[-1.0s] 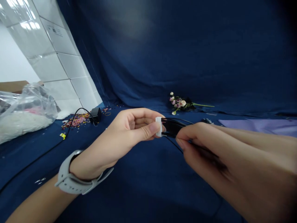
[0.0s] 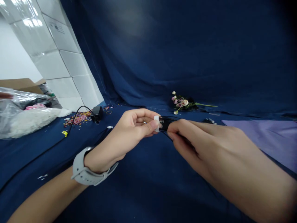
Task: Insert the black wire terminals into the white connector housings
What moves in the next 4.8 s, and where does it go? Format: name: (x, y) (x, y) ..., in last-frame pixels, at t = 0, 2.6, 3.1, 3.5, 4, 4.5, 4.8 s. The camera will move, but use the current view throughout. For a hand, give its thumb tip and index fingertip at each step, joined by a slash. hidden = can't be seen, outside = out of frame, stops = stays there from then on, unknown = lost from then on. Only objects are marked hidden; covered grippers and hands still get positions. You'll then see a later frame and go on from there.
white connector housing with black wire bundle: (157, 123) (165, 129) (167, 129) (168, 129) (161, 127) (132, 99) (118, 78)
thin black terminal wire: (193, 147) (228, 157) (227, 158) (215, 155) (203, 152) hidden hidden
left hand: (174, 122)/(164, 120) (178, 127)/(172, 121) (180, 127)/(175, 121) (179, 124)/(173, 121) (172, 123)/(166, 122) (138, 96)/(139, 94) (123, 76)/(128, 74)
right hand: (178, 136)/(174, 141) (202, 151)/(191, 154) (206, 148)/(195, 155) unknown

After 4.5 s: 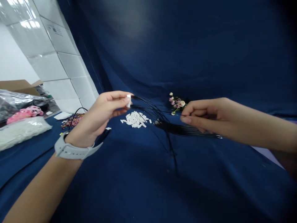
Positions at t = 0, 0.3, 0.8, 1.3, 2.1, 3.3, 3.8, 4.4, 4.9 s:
white connector housing with black wire bundle: (129, 101) (115, 81) (99, 68) (107, 121) (109, 130) hidden hidden hidden (108, 129)
small white connector housing: hidden hidden hidden hidden hidden hidden hidden (145, 128) (116, 208)
left hand: (135, 98)/(135, 96) (119, 79)/(125, 77) (106, 68)/(108, 69) (113, 117)/(113, 118) (112, 135)/(112, 129) unknown
right hand: (180, 120)/(187, 128) (175, 124)/(171, 114) (105, 122)/(101, 136) unknown

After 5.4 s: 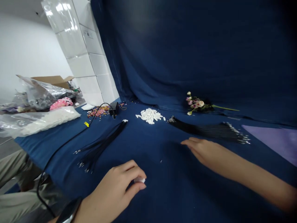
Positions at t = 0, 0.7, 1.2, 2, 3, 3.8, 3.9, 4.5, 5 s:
small white connector housing: (142, 180) (183, 124) (191, 111) (207, 120) (209, 120) (212, 121) (212, 122) (188, 108) (173, 95)
thin black terminal wire: hidden hidden (256, 122) (277, 134) (289, 138) (279, 136) (274, 136) (237, 132) (222, 131)
left hand: (143, 184)/(145, 185) (188, 118)/(188, 121) (197, 108)/(193, 107) (210, 116)/(208, 113) (213, 119)/(215, 113) (215, 123)/(219, 113) (214, 124)/(218, 113) (197, 107)/(194, 96) (179, 90)/(178, 88)

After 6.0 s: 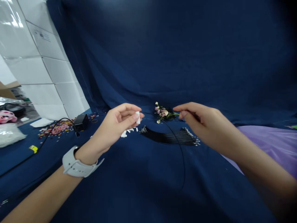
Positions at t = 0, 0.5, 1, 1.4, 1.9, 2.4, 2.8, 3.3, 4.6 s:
small white connector housing: (138, 118) (145, 127) (152, 133) (149, 130) (152, 133) (156, 137) (157, 138) (158, 139) (146, 127)
thin black terminal wire: (181, 147) (183, 159) (192, 166) (192, 166) (196, 169) (196, 172) (194, 174) (189, 173) (179, 163)
thin black terminal wire: (204, 130) (203, 155) (208, 174) (204, 165) (224, 183) (226, 186) (230, 189) hidden (185, 155)
left hand: (143, 113)/(142, 110) (151, 124)/(152, 120) (159, 129)/(160, 126) (156, 128)/(158, 123) (158, 130)/(160, 126) (161, 139)/(162, 129) (161, 136)/(161, 131) (159, 139)/(161, 132) (152, 125)/(150, 120)
right hand: (180, 112)/(173, 111) (171, 117)/(172, 124) (167, 129)/(164, 132) (170, 128)/(169, 134) (173, 128)/(174, 138) (169, 132)/(169, 144) (171, 135)/(169, 145) unknown

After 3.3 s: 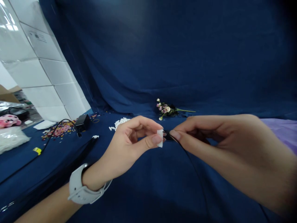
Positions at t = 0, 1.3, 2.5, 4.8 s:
small white connector housing: (160, 138) (147, 125) (148, 125) (153, 129)
thin black terminal wire: (197, 175) (185, 164) (185, 165) (188, 170)
thin black terminal wire: hidden (192, 154) (208, 166) (229, 163)
thin black terminal wire: hidden hidden (201, 125) (216, 182)
left hand: (162, 138)/(163, 130) (153, 123)/(151, 117) (153, 119)/(151, 115) (156, 127)/(157, 120)

